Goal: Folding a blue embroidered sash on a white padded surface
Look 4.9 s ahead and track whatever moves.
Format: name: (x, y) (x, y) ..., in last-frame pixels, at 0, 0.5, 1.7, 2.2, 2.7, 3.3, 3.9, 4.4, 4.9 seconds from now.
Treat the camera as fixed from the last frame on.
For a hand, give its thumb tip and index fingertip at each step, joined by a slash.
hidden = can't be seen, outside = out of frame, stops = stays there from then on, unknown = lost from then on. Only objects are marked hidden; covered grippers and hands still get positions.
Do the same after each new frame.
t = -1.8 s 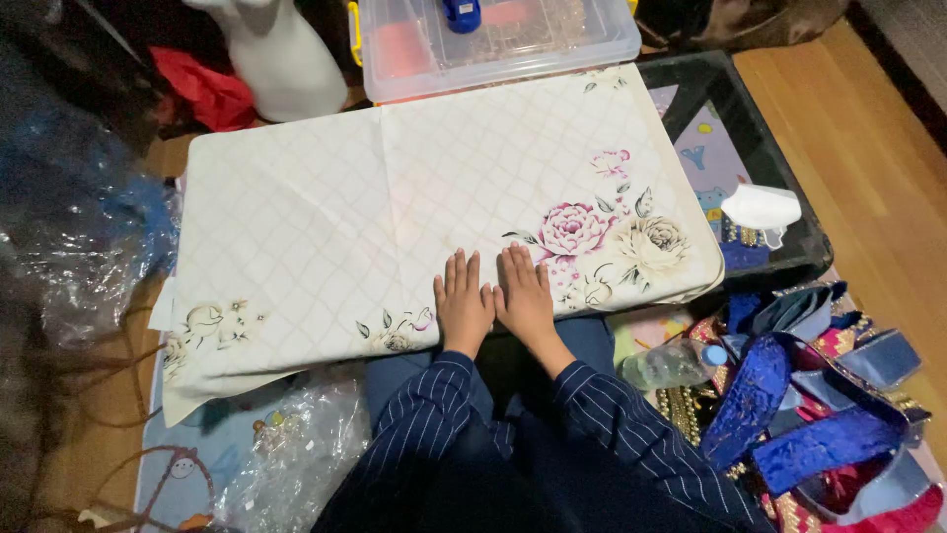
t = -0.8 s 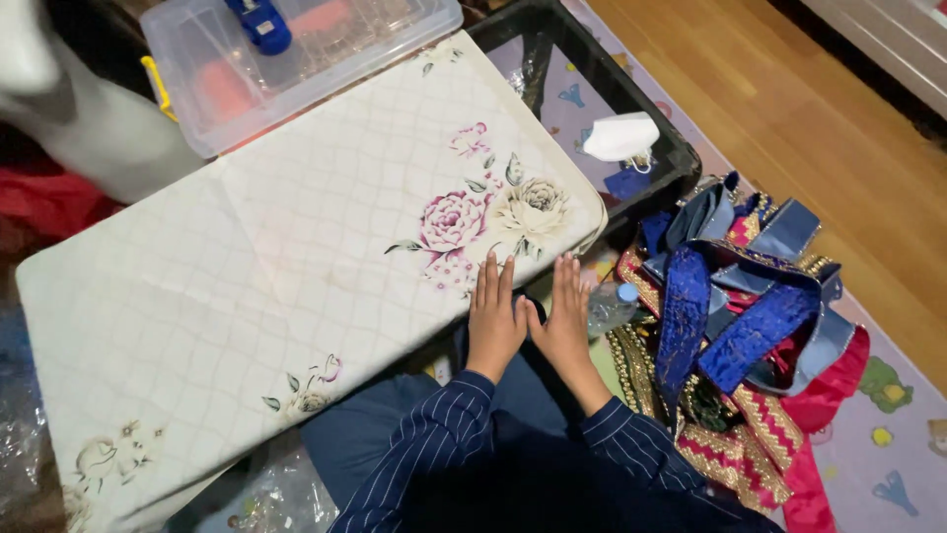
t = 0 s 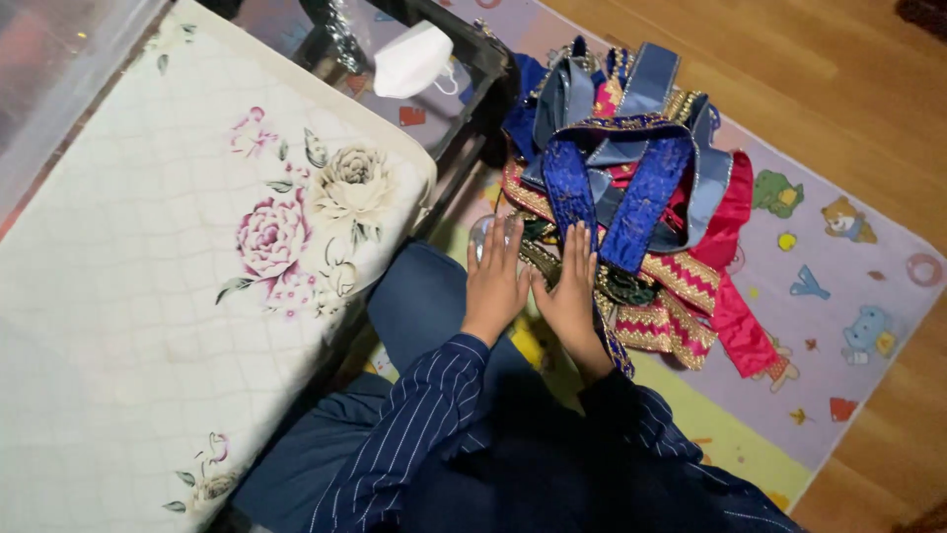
blue sash with gold embroidery: (618, 185) (618, 185) (625, 212) (632, 215) (621, 222) (624, 242) (603, 235) (511, 276) (459, 291)
left hand: (526, 270)/(519, 222) (559, 305)/(571, 258) (564, 332)/(572, 288) (562, 320)/(580, 281) (565, 291)/(583, 284) (592, 299)/(604, 281) (579, 315)/(538, 233) (549, 326)/(514, 279) (434, 349)/(419, 339)
right hand: (534, 276)/(571, 227) (571, 292)/(618, 261) (580, 305)/(577, 309) (589, 304)/(581, 306) (583, 300)/(621, 270) (573, 292)/(593, 261) (582, 306)/(587, 296) (560, 342)/(539, 334) (548, 256)/(530, 233)

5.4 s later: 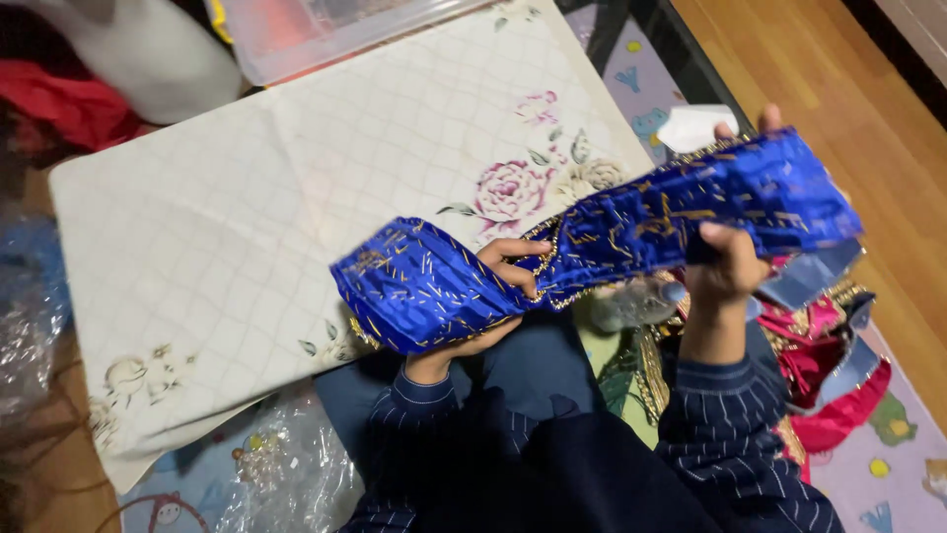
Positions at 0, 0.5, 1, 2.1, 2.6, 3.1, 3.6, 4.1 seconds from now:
blue sash with gold embroidery: (584, 249) (432, 192) (422, 197) (448, 158) (451, 147) (446, 146) (465, 142) (457, 158)
left hand: (531, 309)/(533, 303) (416, 279)/(417, 249) (397, 232)/(389, 216) (439, 223)/(398, 204) (410, 203)/(404, 195) (410, 179)/(381, 143) (444, 238)/(419, 206) (445, 259)/(432, 245)
right hand: (704, 233)/(776, 130) (501, 126)/(499, 135) (469, 157)/(479, 169) (428, 170)/(438, 148) (407, 179)/(418, 163) (429, 200)/(443, 185) (451, 136)/(460, 123) (475, 160)/(456, 175)

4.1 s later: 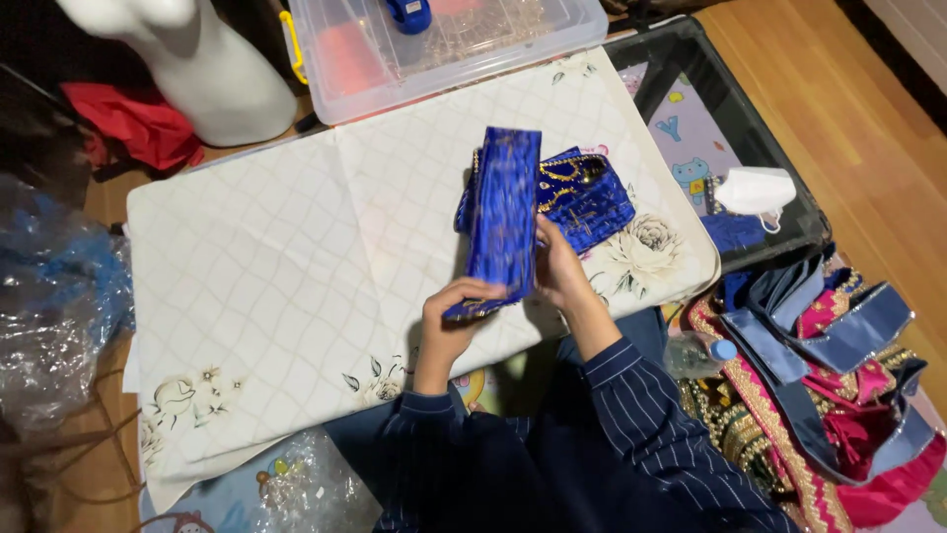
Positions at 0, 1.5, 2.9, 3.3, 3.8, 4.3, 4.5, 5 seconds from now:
blue sash with gold embroidery: (525, 212) (538, 194) (538, 207) (545, 217) (542, 220) (542, 218) (540, 219) (548, 217)
left hand: (512, 312)/(499, 297) (468, 299)/(455, 297) (471, 295)/(466, 295) (469, 312)/(440, 299) (477, 341)/(416, 318) (477, 362)/(429, 330) (463, 362)/(440, 333) (470, 349)/(451, 328)
right hand: (539, 213)/(515, 224) (599, 130)/(621, 110) (548, 225)/(531, 215) (515, 294)/(515, 296) (489, 329)/(490, 335) (478, 358)/(496, 365) (488, 335)/(503, 346) (507, 313)/(519, 299)

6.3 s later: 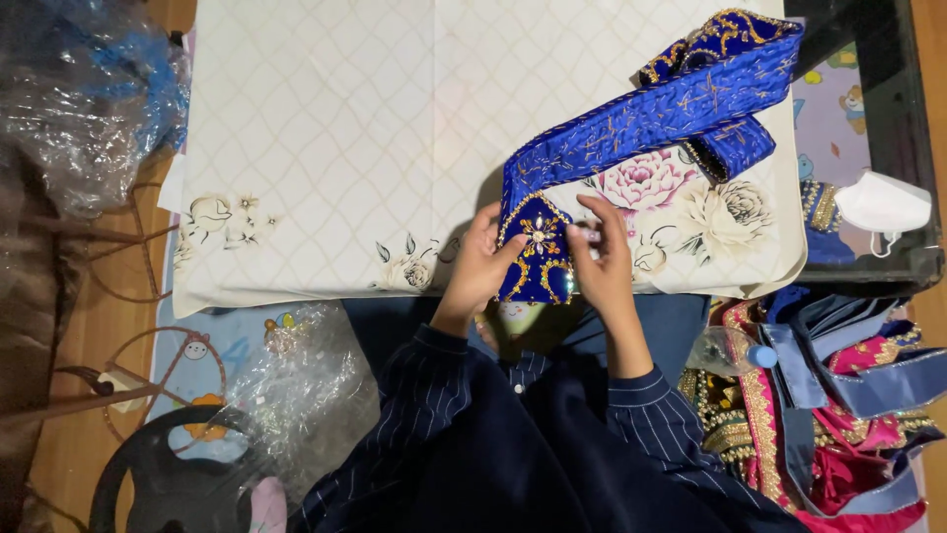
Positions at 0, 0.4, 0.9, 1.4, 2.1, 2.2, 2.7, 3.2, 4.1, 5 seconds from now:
blue sash with gold embroidery: (648, 126) (649, 127) (651, 128) (653, 127) (656, 126) (657, 126) (666, 128) (665, 134) (661, 150) (656, 169)
left hand: (527, 238)/(513, 202) (518, 239)/(513, 212) (516, 232)/(517, 217) (513, 233)/(511, 221) (515, 222)/(520, 221) (517, 210)/(527, 215) (546, 243)/(539, 240) (517, 230)/(516, 231) (506, 243)/(493, 221) (530, 246)/(517, 223)
right hand: (572, 228)/(577, 196) (551, 263)/(528, 239) (533, 273)/(531, 258) (531, 279)/(532, 267) (546, 267)/(550, 255) (545, 265)/(555, 248) (549, 230)/(558, 263) (574, 228)/(587, 235) (487, 255)/(523, 215) (538, 221)/(542, 222)

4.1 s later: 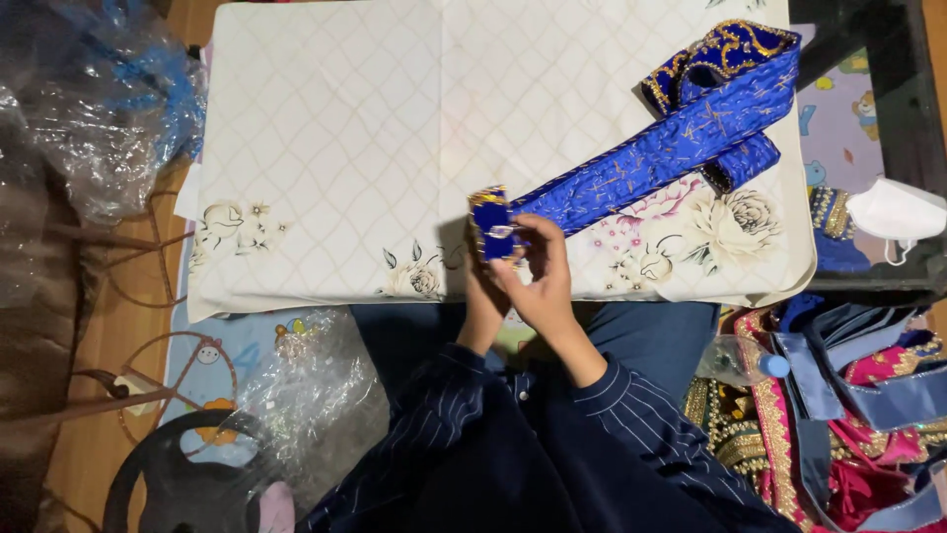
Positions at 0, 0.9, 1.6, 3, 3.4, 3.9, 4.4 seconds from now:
blue sash with gold embroidery: (658, 155) (654, 174) (667, 182) (648, 180) stops
left hand: (508, 248)/(495, 227) (531, 251)/(519, 229) (480, 201)/(468, 190) (467, 202)/(446, 182) (473, 203)/(441, 175) (470, 216)/(442, 183) (477, 216)/(473, 187)
right hand: (488, 259)/(523, 220) (539, 226)/(543, 227) (507, 233)/(505, 259) (521, 232)/(506, 187) (519, 230)/(510, 190) (506, 231)/(507, 186) (500, 220)/(490, 184)

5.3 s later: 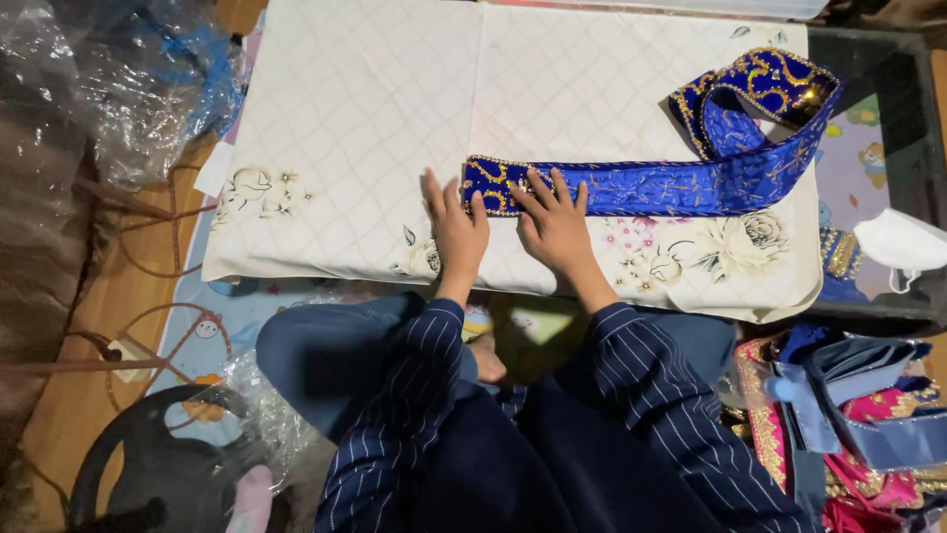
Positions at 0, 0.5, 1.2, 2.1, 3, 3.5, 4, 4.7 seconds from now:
blue sash with gold embroidery: (669, 184) (670, 185) (666, 177) (663, 185) (663, 170) (667, 161) (675, 159) (681, 114)
left hand: (479, 193)/(458, 179) (477, 200)/(465, 193) (477, 199)/(465, 189) (476, 197)/(461, 189) (475, 171)/(459, 163) (479, 148)/(472, 134) (522, 132)/(513, 126) (560, 103)/(554, 120)
right hand: (524, 217)/(511, 189) (522, 219)/(507, 193) (523, 217)/(511, 193) (521, 218)/(508, 192) (533, 204)/(517, 181) (560, 212)/(531, 173) (564, 139)/(561, 135) (592, 96)/(580, 96)

